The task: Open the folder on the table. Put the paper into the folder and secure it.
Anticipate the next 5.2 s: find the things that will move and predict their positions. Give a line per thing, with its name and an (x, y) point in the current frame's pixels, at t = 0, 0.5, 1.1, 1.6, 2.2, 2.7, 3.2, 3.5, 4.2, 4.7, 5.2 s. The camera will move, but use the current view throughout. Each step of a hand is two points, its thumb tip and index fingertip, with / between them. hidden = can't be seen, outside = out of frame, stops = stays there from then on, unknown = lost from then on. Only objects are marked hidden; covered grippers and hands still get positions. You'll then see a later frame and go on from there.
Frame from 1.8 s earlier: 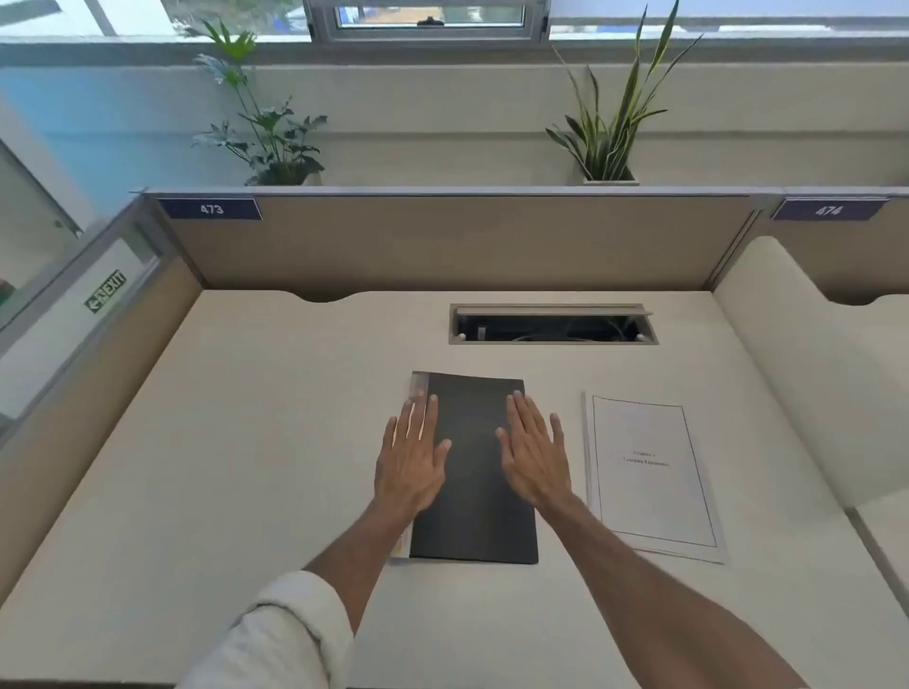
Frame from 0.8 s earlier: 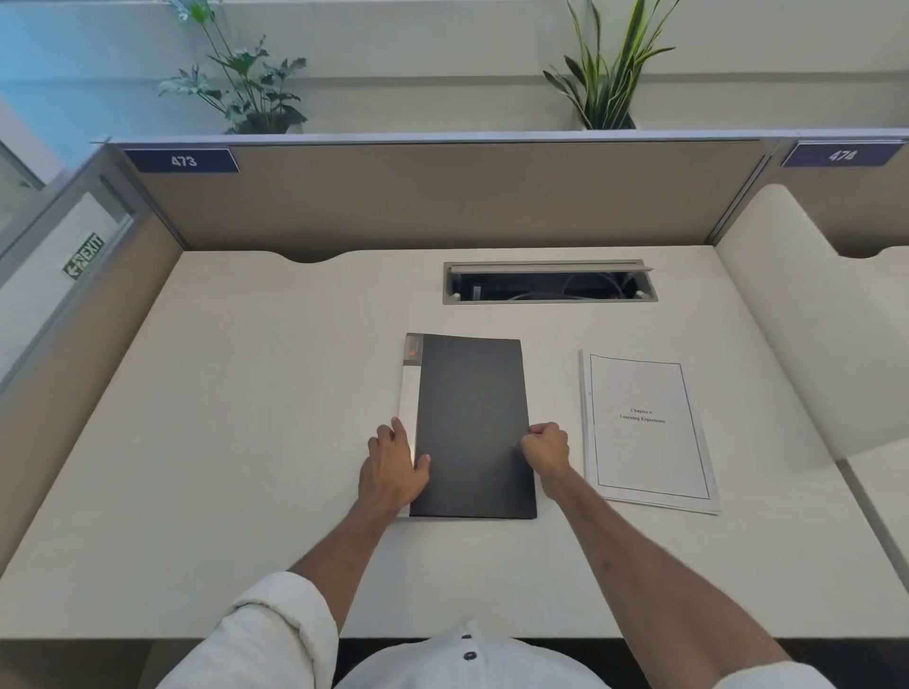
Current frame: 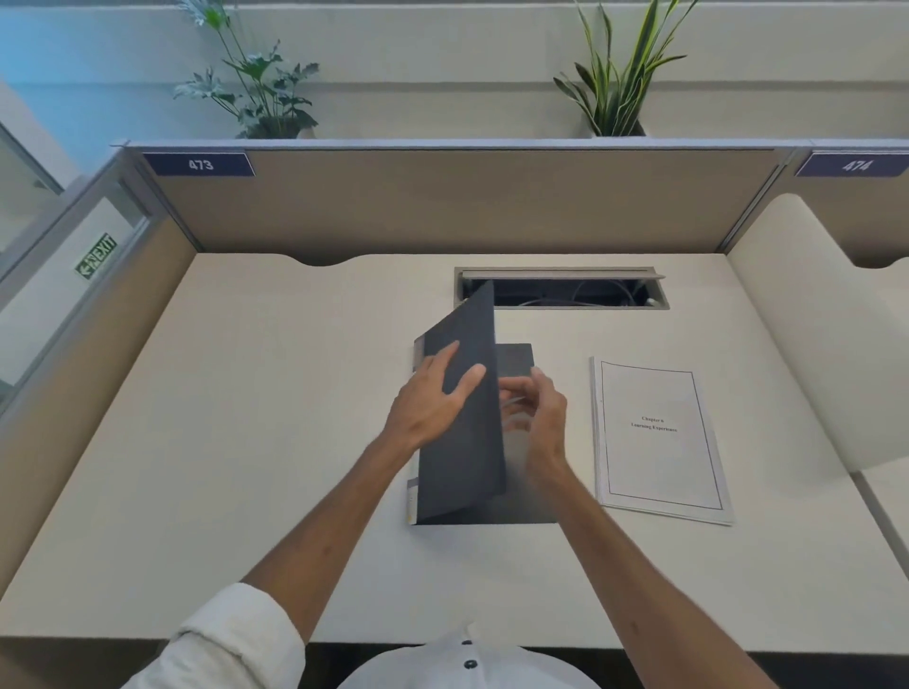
dark grey clip folder: (469, 426) (426, 429) (405, 431) stops
left hand: (481, 364)/(454, 337) (369, 365)/(363, 308) (325, 414)/(293, 378) (329, 432)/(306, 405) (424, 434)/(412, 394) (428, 439)/(413, 398) (422, 421)/(423, 397) (416, 421)/(428, 409) (411, 400)/(427, 374) (471, 398)/(469, 369) (604, 421)/(590, 405)
right hand: (536, 371)/(495, 386) (436, 446)/(441, 420) (443, 462)/(447, 421) (443, 464)/(447, 423) (467, 438)/(474, 402) (467, 439)/(474, 403) (467, 440)/(475, 404) (468, 439)/(476, 403) (467, 440)/(475, 404) (516, 429)/(524, 394) (686, 444)/(702, 420)

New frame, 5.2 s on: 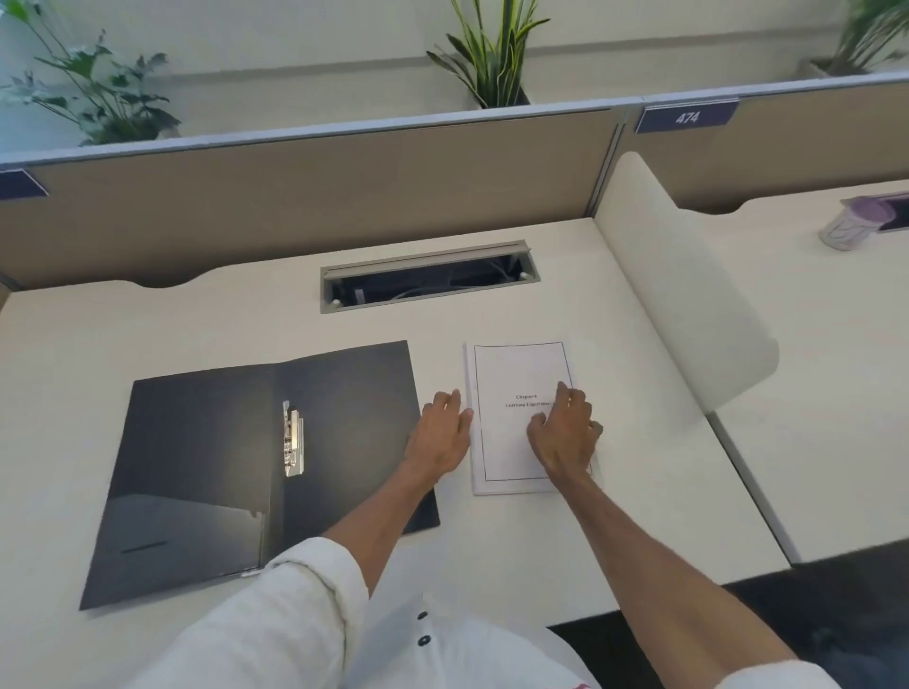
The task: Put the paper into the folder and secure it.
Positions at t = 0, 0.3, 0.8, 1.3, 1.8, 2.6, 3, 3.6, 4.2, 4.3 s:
stack of white printed paper: (523, 415) (523, 415) (530, 413) (523, 403) (412, 400) (353, 440) stops
left hand: (465, 411)/(456, 395) (478, 419)/(465, 410) (478, 424)/(463, 406) (452, 416)/(445, 404) (331, 431)/(346, 420) (259, 485)/(274, 481) (269, 490)/(284, 487) (287, 507)/(291, 497) (298, 516)/(281, 479) (300, 527)/(279, 475)
right hand: (547, 419)/(563, 391) (567, 414)/(588, 408) (575, 411)/(579, 409) (565, 393)/(562, 390) (457, 394)/(452, 385) (393, 426)/(393, 419) (398, 429)/(415, 419) (399, 438)/(412, 427) (398, 425)/(413, 419) (397, 413)/(413, 401)

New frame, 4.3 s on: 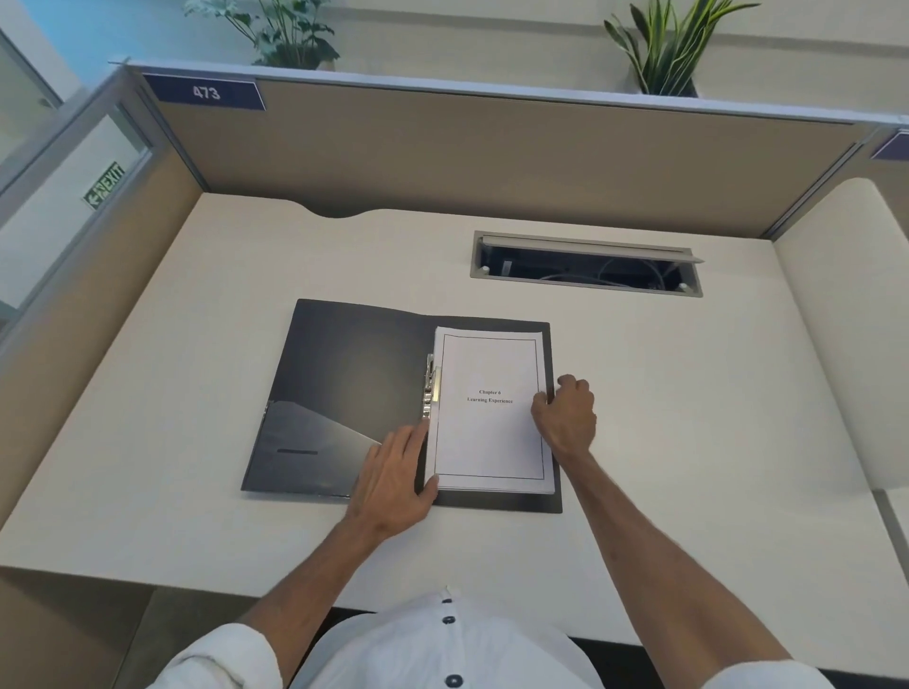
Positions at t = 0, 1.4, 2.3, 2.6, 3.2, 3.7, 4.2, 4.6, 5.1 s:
left hand: (439, 476)/(426, 422) (438, 488)/(452, 426) (427, 439)/(421, 421) (430, 448)/(424, 436) (437, 458)/(435, 444) (418, 435)/(415, 433) (420, 388)/(413, 365) (424, 377)/(424, 345) (422, 362)/(430, 352)
right hand: (546, 396)/(560, 388) (473, 342)/(477, 326) (553, 383)/(547, 366) (569, 427)/(560, 418) (555, 442)/(553, 438) (558, 421)/(557, 415) (486, 413)/(482, 377) stops

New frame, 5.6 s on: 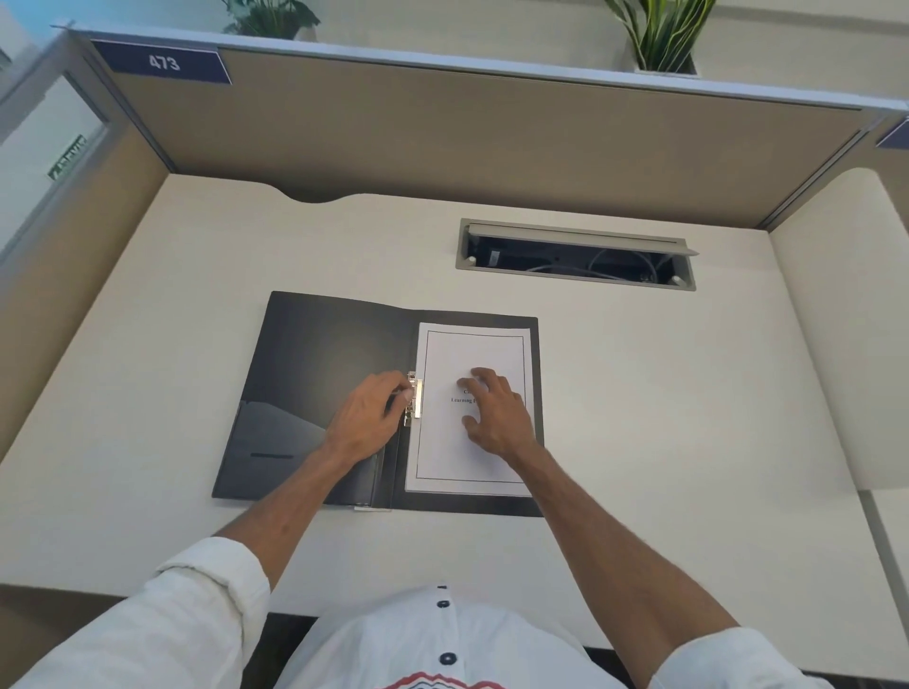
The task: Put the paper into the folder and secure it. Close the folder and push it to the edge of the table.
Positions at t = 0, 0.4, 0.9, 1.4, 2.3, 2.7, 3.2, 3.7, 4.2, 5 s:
dark grey clip folder: (393, 403) (393, 403) (393, 403) (393, 403) (391, 414) (391, 412) (457, 418) (490, 411) (484, 413) (429, 391)
left hand: (407, 394)/(408, 393) (412, 408)/(399, 363) (411, 413)/(392, 368) (377, 422)/(356, 379) (231, 427)/(231, 402) (246, 369)/(265, 348) (433, 389)/(446, 348) (477, 447)/(482, 412) (459, 457)/(471, 414) (393, 438)/(391, 391)
right hand: (467, 417)/(465, 381) (465, 417)/(464, 381) (467, 417)/(465, 380) (465, 419)/(462, 382) (343, 451)/(341, 403) (343, 437)/(354, 387) (461, 368)/(438, 370) (560, 437)/(557, 422) (535, 463)/(535, 423) (429, 436)/(445, 385)

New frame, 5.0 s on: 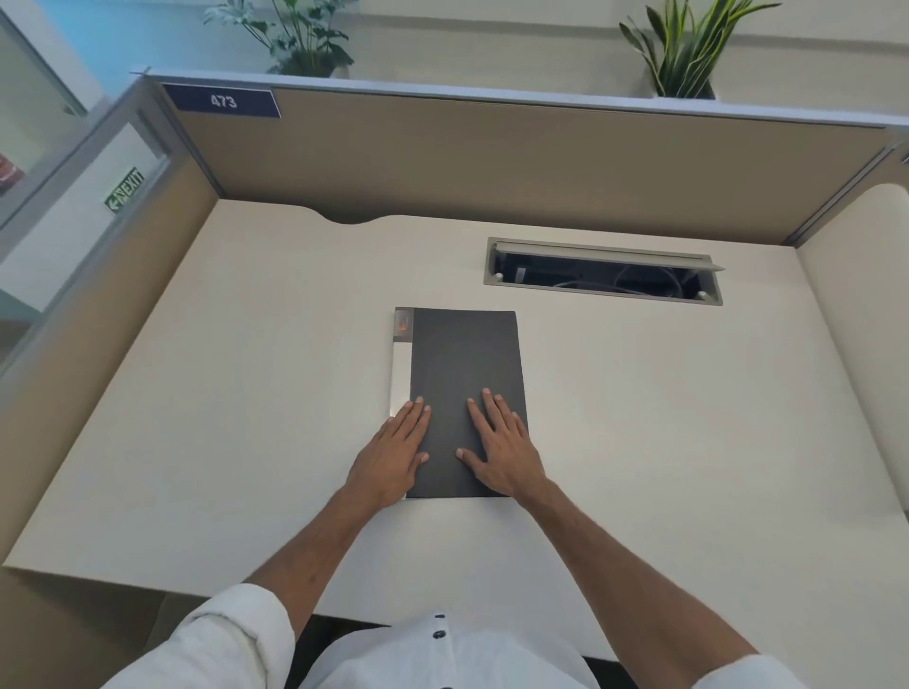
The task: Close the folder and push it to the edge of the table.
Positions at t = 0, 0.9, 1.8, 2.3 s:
dark grey clip folder: (459, 401) (412, 308) (418, 275) (416, 274)
left hand: (425, 444)/(423, 399) (374, 338)/(379, 306) (390, 305)/(389, 274) (393, 300)/(391, 270)
right hand: (461, 443)/(475, 394) (407, 343)/(425, 305) (415, 308)/(431, 273) (423, 300)/(434, 270)

